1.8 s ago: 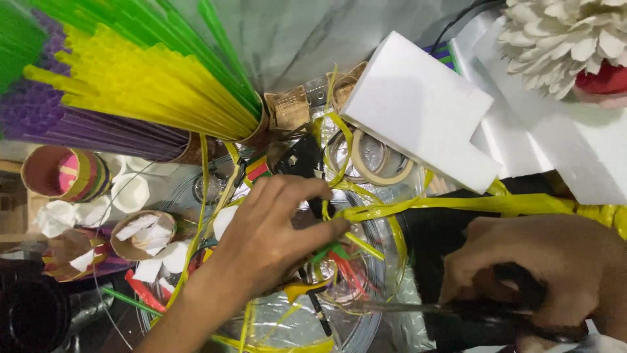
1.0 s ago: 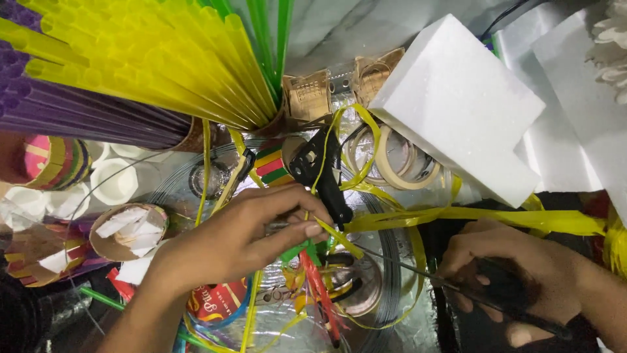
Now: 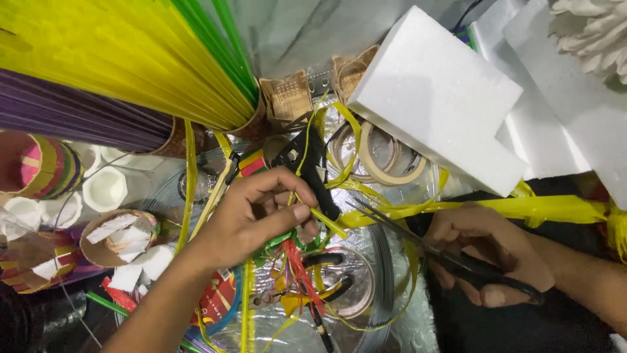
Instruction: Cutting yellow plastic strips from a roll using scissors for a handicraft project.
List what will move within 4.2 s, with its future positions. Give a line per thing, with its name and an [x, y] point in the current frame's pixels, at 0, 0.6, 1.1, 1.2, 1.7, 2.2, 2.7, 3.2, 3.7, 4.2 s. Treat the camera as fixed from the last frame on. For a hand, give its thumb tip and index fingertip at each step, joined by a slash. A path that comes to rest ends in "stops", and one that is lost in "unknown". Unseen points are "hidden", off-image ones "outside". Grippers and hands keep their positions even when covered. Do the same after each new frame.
large black-handled scissors: [446, 257] [449, 253] [452, 256] [450, 258] [440, 250] [437, 252] [466, 270] [461, 267] [444, 256] [435, 260]
multicolored plastic flower with yellow stem: [287, 235] [288, 226] [282, 225] [282, 227] [276, 232] [280, 230] [294, 225] [295, 224] [304, 225] [307, 228]
left hand: [306, 210]/[313, 206] [305, 209]/[313, 204] [300, 206]/[307, 199] [299, 206]/[306, 199] [289, 212]/[296, 207] [295, 211]/[302, 204] [315, 205]/[321, 197] [314, 203]/[320, 192] [320, 206]/[326, 195] [324, 209]/[330, 199]
right hand: [485, 297]/[435, 267] [478, 289]/[424, 260] [499, 299]/[422, 258] [506, 301]/[424, 260] [485, 285]/[418, 253] [489, 292]/[421, 253] [489, 317]/[444, 278] [501, 305]/[449, 279] [477, 281]/[424, 273] [461, 282]/[414, 268]

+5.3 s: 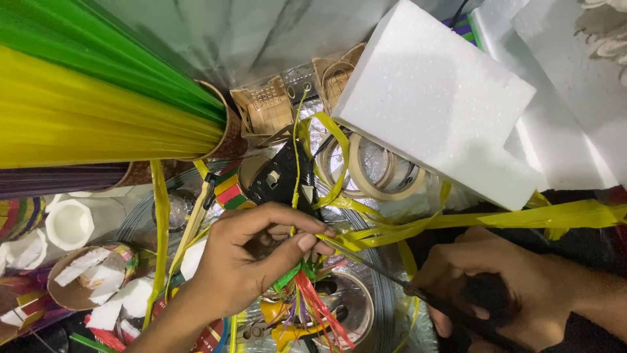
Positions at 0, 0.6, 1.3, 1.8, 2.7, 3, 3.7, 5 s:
right hand: [433, 318]/[415, 310] [453, 333]/[418, 306] [454, 341]/[413, 305] [454, 345]/[415, 306] [456, 345]/[413, 303] [453, 342]/[410, 302] [452, 346]/[425, 315] [454, 339]/[445, 309]

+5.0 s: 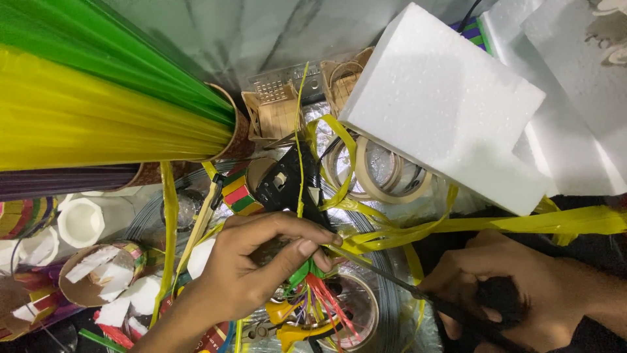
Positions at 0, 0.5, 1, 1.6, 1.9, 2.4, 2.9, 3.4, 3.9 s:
right hand: [460, 344]/[451, 314] [464, 347]/[417, 307] [464, 337]/[423, 310] [462, 330]/[413, 305] [462, 324]/[414, 310] [463, 322]/[416, 309] [462, 329]/[410, 306] [454, 319]/[418, 311] [458, 332]/[415, 312]

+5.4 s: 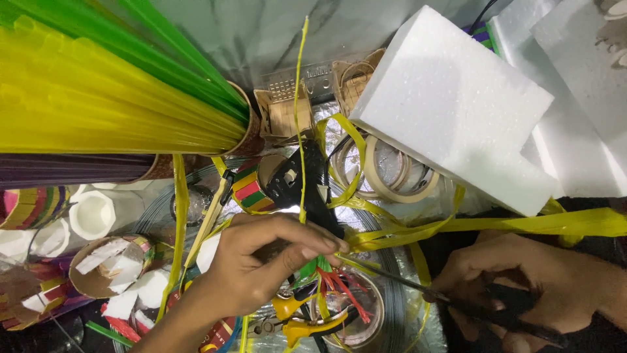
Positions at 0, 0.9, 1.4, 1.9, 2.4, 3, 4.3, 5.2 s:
large black-handled scissors: [451, 303] [448, 300] [448, 301] [446, 301] [447, 303] [500, 304] hidden hidden
multicolored plastic flower with yellow stem: [313, 263] [314, 263] [314, 265] [313, 267] [314, 267] [303, 269] [161, 316] outside
left hand: [315, 247]/[331, 248] [320, 250]/[327, 238] [322, 249]/[331, 238] [321, 251]/[331, 243] [323, 251]/[333, 239] [305, 252]/[299, 230] [203, 275]/[219, 239] [181, 321]/[207, 270]
right hand: [510, 339]/[425, 303] [479, 340]/[422, 306] [474, 337]/[420, 305] [479, 340]/[419, 308] [481, 338]/[421, 310] outside/[477, 287] [344, 320]/[325, 292] [443, 269]/[439, 245]

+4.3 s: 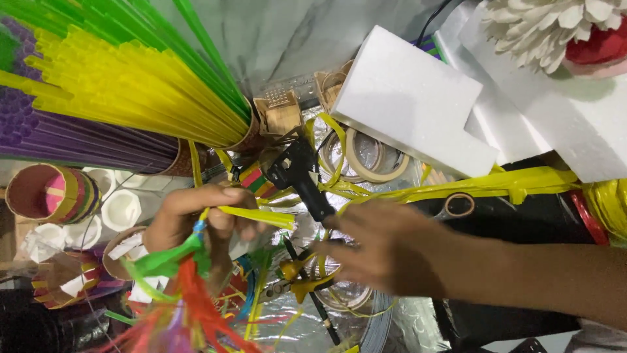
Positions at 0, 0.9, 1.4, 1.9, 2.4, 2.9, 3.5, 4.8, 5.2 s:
multicolored plastic flower with yellow stem: [194, 245] [169, 264] [131, 271] [104, 306] [80, 300] [8, 313] outside [35, 319] [46, 314]
cream-handled utility knife: [225, 192] [225, 192] [225, 192] [228, 184] [223, 211] [217, 249] [287, 221] [277, 190] [283, 193]
black hot glue gun: [297, 172] [297, 172] [297, 172] [297, 172] [297, 172] [297, 172] [297, 172] [291, 157] [286, 161]
left hand: [223, 215]/[233, 194] [213, 230]/[227, 206] [185, 230]/[201, 208] [144, 242]/[158, 216] [119, 245]/[141, 214] [54, 248]/[87, 258] [59, 256]/[81, 227] [109, 270]/[117, 223] [105, 270]/[127, 225]
right hand: [335, 273]/[318, 248] [418, 232]/[412, 212] [382, 221]/[369, 217] [252, 239]/[247, 224] [224, 205]/[232, 209] [248, 238]/[252, 232] [341, 227]/[316, 195] [313, 195]/[317, 179] [316, 196]/[316, 181]

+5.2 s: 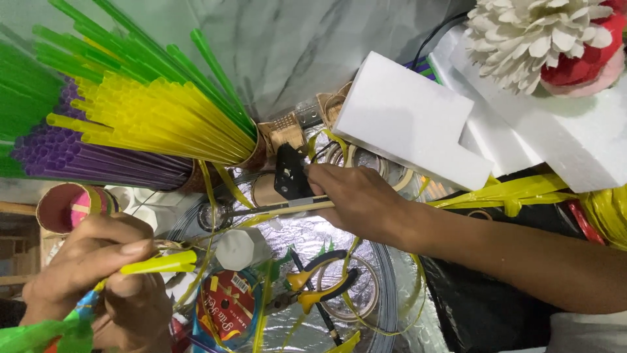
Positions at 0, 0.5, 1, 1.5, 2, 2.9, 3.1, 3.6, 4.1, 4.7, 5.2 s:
multicolored plastic flower with yellow stem: [76, 319] [54, 336] [238, 234] [295, 191] [289, 185] [287, 183] [287, 183] [289, 184] [291, 185] [289, 185] [340, 217]
cream-handled utility knife: [289, 206] [309, 219] [403, 162] [421, 192] [406, 183] [376, 194] [376, 192] [373, 193] [372, 193] [381, 191] [397, 186]
black hot glue gun: [292, 176] [312, 191] stops
left hand: [127, 279]/[147, 237] [109, 291]/[139, 257] [282, 239]/[285, 251] [307, 219]/[320, 219] [296, 210]/[310, 217] [296, 210]/[310, 213] [297, 209]/[311, 213] [300, 208]/[311, 216] [301, 211]/[312, 219] [300, 212]/[310, 217] [334, 237]/[336, 257]
right hand: [321, 209]/[320, 194] [347, 215]/[350, 204] [396, 193]/[387, 178] [419, 205]/[416, 217] [419, 206]/[409, 185] [391, 230]/[384, 203] [391, 231]/[383, 201] [389, 233]/[380, 201] [388, 233]/[376, 205] [396, 228]/[388, 205] [386, 235]/[372, 207]

